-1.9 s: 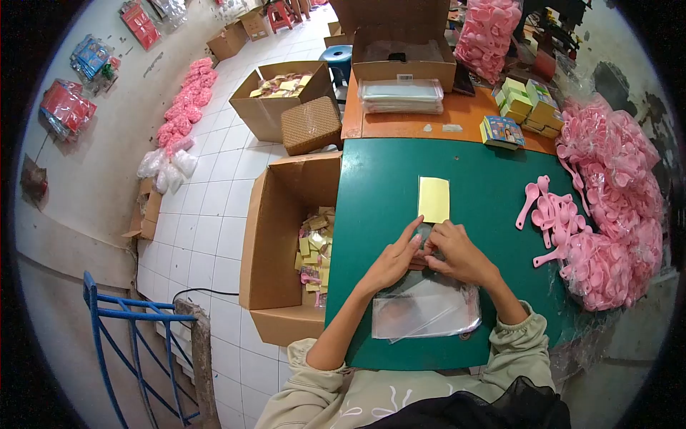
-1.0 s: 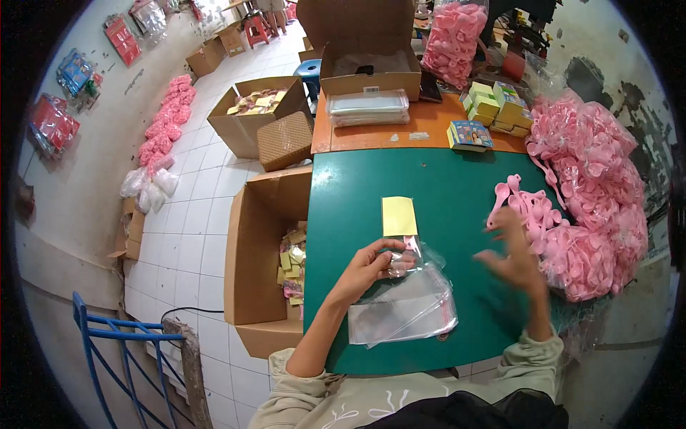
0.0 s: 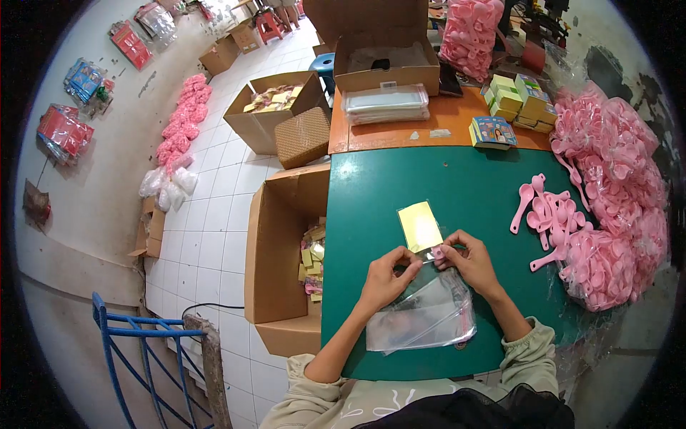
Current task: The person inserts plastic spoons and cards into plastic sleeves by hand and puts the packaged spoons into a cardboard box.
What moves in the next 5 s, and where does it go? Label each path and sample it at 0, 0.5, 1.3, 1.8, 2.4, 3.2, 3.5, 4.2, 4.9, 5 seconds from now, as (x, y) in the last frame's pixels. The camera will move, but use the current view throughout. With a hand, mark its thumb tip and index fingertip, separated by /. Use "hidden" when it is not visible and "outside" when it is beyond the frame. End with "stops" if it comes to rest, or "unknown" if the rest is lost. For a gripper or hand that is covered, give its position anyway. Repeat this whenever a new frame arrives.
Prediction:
pink plastic spoon: hidden hidden hidden (520, 194) (469, 223) (462, 222) (457, 246) (444, 229) (402, 235) (404, 239)
clear plastic sleeve: hidden hidden (427, 275) (425, 254) (421, 254) (424, 249) (430, 261) (441, 227) (420, 213) (422, 219)
left hand: (418, 263)/(413, 263) (417, 258)/(411, 245) (320, 255)/(308, 242) (431, 241)/(430, 237) (439, 229)/(441, 234) (436, 224)/(439, 230) (444, 240)/(446, 240) (436, 217)/(446, 228) (407, 194)/(425, 203) (414, 199)/(429, 207)
right hand: (442, 249)/(444, 248) (441, 246)/(437, 237) (510, 215)/(518, 197) (526, 197)/(531, 193) (479, 231)/(467, 211) (475, 232)/(462, 211) (472, 253)/(456, 239) (473, 205)/(473, 202) (505, 129)/(517, 130) (509, 127)/(516, 127)

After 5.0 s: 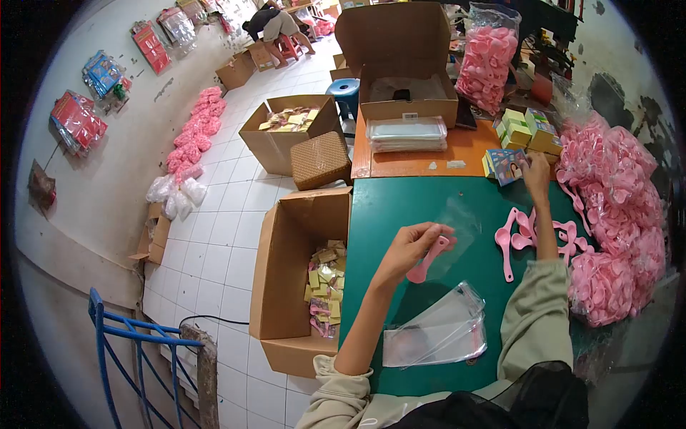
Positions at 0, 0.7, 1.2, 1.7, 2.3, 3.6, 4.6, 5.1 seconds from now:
pink plastic spoon: (427, 261) (430, 268) (430, 270) (434, 267) (444, 260) (466, 247) (450, 264) (443, 271)
clear plastic sleeve: (444, 242) (445, 259) (447, 262) (449, 260) (457, 255) (474, 242) (436, 260) (437, 263)
picture card with yellow back: (507, 166) (485, 239) (487, 243) (489, 239) (491, 241) (461, 237) (436, 248) (436, 252)
left hand: (438, 224)/(450, 232) (450, 239)/(456, 249) (451, 239)/(456, 252) (452, 238)/(458, 242) (457, 235)/(462, 240) (437, 249)/(431, 215) (427, 283)/(427, 257) (428, 283)/(428, 252)
right hand: (520, 159)/(525, 159) (506, 233)/(505, 225) (508, 236)/(506, 229) (514, 233)/(507, 225) (518, 233)/(510, 225) (491, 239)/(492, 234) (435, 302)/(438, 293) (468, 318)/(471, 308)

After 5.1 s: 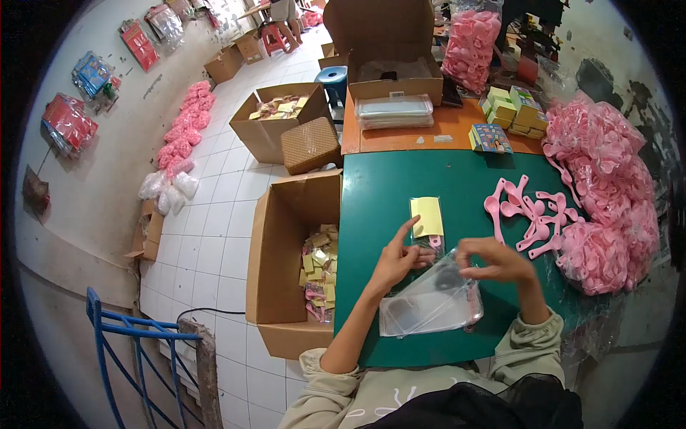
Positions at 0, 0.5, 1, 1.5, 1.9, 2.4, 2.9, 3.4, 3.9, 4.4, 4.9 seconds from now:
clear plastic sleeve: (428, 228) (427, 230) (427, 225) (422, 220) (419, 219) (410, 218) hidden hidden hidden hidden hidden
picture card with yellow back: (427, 217) (424, 217) (424, 217) (420, 215) (417, 214) (408, 213) hidden hidden hidden hidden hidden
pink plastic spoon: (494, 218) (494, 218) (494, 218) (494, 218) (494, 218) (494, 218) (494, 214) (475, 214) (475, 228) stops
left hand: (420, 248)/(419, 218) (418, 248)/(433, 244) (422, 254)/(423, 248) (423, 250)/(416, 247) (414, 243)/(405, 239) (405, 242)/(395, 220) (425, 249)/(415, 238) (438, 264)/(437, 247) (435, 256)/(434, 249) (431, 254)/(426, 237) (420, 243)/(419, 242)
right hand: (462, 278)/(465, 268) (538, 226)/(538, 205) (446, 247)/(451, 236) (445, 233)/(447, 233) (441, 228)/(446, 227) (452, 223)/(452, 211) (492, 231)/(499, 222) (489, 216)/(488, 206) (485, 219)/(485, 209) (480, 221)/(479, 212) (478, 222)/(478, 213)

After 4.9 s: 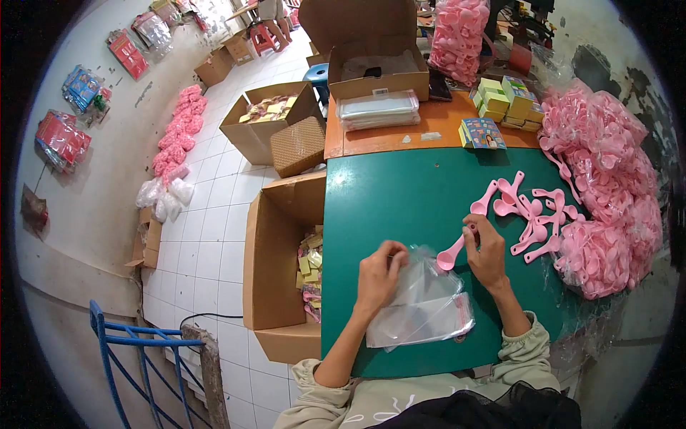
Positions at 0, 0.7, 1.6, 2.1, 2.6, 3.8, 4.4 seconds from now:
pink plastic spoon: (457, 248) (448, 250) (438, 257) (396, 289) (397, 292) (408, 294) (437, 260)
clear plastic sleeve: (418, 275) (420, 276) (421, 273) (409, 268) (412, 272) (424, 286) (444, 255)
picture card with yellow back: (483, 133) (483, 133) (483, 133) (479, 128) (484, 133) (439, 267) (433, 249)
left hand: (404, 253)/(404, 251) (422, 265)/(414, 249) (415, 259)/(421, 267) (401, 245)/(417, 251) (406, 247)/(422, 254) (428, 270)/(423, 240) (407, 259)/(394, 225)
right hand: (467, 229)/(467, 220) (464, 234)/(477, 225) (460, 240)/(472, 234) (478, 141)/(483, 134) (501, 142)/(510, 138) (448, 266)/(452, 260) (456, 249)/(467, 246)

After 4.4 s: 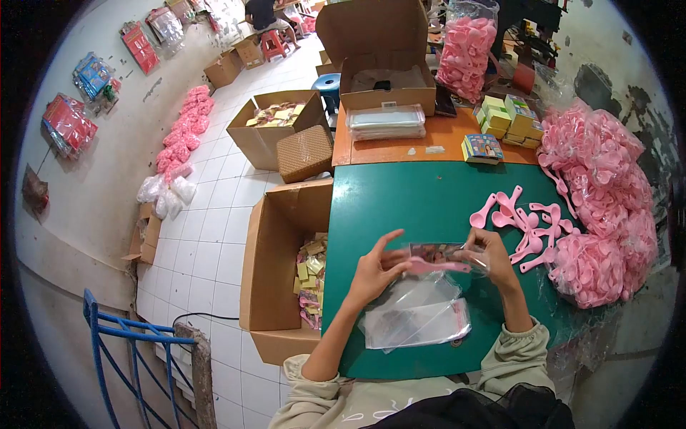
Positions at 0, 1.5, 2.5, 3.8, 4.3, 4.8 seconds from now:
pink plastic spoon: (437, 265) (429, 255) (436, 257) (437, 265) (286, 240) hidden
clear plastic sleeve: (445, 260) (420, 251) (425, 255) (422, 249) (288, 241) hidden
picture card with yellow back: (434, 254) (423, 231) (422, 234) (420, 240) hidden hidden
pink plastic spoon: (482, 211) (482, 211) (482, 211) (482, 211) (483, 213) (493, 183)
clear plastic sleeve: hidden hidden hidden hidden (401, 283) (418, 270)
left hand: (409, 263)/(398, 230) (404, 259)/(407, 238) (405, 268)/(415, 255) (416, 273)/(410, 255) (337, 267)/(322, 250) (424, 257)/(421, 248)
right hand: (456, 255)/(466, 253) (435, 303)/(438, 291) (441, 271)/(444, 260) (445, 260)/(440, 249) (488, 211)/(482, 203) (488, 196)/(487, 185)

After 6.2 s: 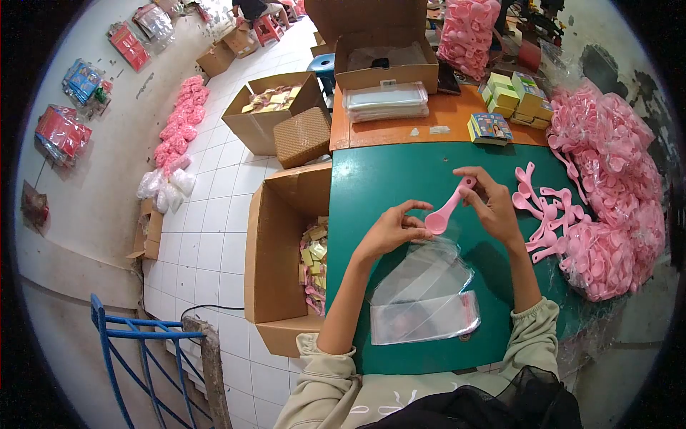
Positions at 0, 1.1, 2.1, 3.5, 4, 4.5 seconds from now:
pink plastic spoon: (449, 207) (405, 242) (412, 254) (450, 222) hidden hidden
clear plastic sleeve: (423, 241) (418, 214) (426, 243) (446, 215) (427, 219) (427, 220)
picture card with yellow back: (490, 125) (486, 123) (450, 221) (436, 209) (426, 203) (425, 206)
left hand: (431, 233)/(431, 209) (407, 193)/(421, 203) (434, 218)/(438, 217) (421, 219)/(411, 181) (413, 244)/(408, 223) (408, 238)/(408, 221)
right hand: (463, 190)/(457, 174) (486, 122)/(485, 129) (456, 227)/(457, 218) (465, 212)/(473, 208) (432, 259)/(431, 247) (422, 260)/(425, 254)

